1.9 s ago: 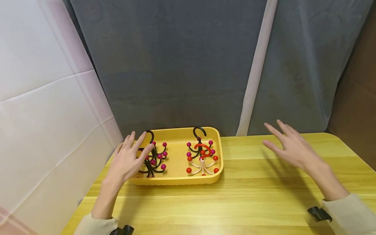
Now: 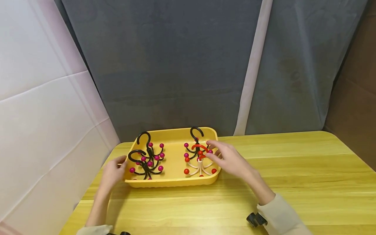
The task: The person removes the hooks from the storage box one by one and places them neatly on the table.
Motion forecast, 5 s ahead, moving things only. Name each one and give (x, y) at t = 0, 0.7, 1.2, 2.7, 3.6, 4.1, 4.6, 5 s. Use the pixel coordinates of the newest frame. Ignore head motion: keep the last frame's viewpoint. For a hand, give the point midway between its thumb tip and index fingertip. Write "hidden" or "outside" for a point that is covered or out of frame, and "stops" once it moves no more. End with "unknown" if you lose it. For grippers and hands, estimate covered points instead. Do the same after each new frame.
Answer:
red and white multi-prong hook: (200, 164) (198, 164) (199, 162) (208, 150) (227, 140) (235, 138) (240, 138) (242, 138)
right hand: (198, 149) (193, 155) (194, 152) (208, 136) (227, 127) (234, 126) (239, 127) (241, 128)

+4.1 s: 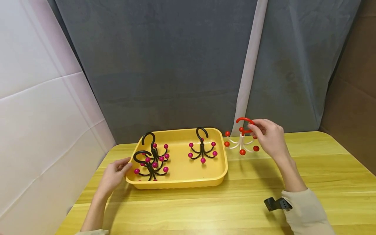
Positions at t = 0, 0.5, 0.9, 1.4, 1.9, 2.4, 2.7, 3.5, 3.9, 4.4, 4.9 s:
right hand: (241, 126) (245, 127) (247, 129) (245, 131) (244, 131) (246, 128) (246, 126) (239, 123) (228, 126) (212, 130) (202, 134)

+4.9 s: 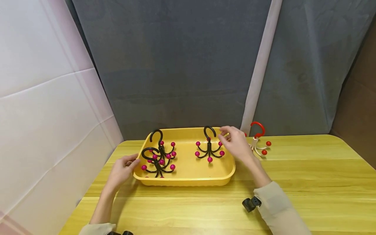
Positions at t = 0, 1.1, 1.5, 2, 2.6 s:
black hook with pink ball tips: (209, 146) (209, 146) (209, 145) (210, 142) (216, 140)

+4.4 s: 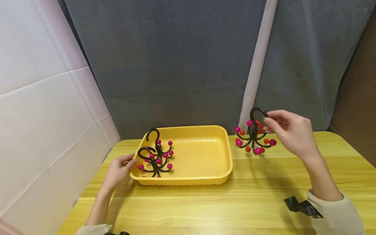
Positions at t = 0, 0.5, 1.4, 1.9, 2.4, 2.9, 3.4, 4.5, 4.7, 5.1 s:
black hook with pink ball tips: (254, 132) (267, 129) (288, 126) (292, 131) (293, 135) stops
right hand: (256, 120) (270, 116) (291, 113) (295, 118) (295, 123) (295, 124) (294, 125) (289, 117) (283, 116) (268, 118)

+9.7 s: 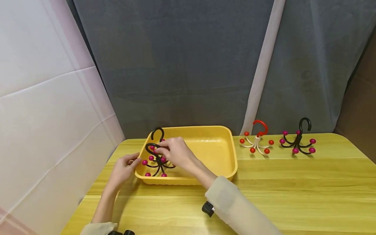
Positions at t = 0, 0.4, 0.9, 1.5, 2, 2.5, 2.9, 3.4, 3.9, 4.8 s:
black hook with pink ball tips: (159, 161) (159, 157) (167, 151) (184, 147) (199, 145) (218, 141) (235, 140) (257, 140) (279, 143) (306, 154)
right hand: (147, 150) (149, 146) (161, 140) (180, 135) (196, 135) (217, 133) (234, 132) (255, 133) (275, 136) (308, 144)

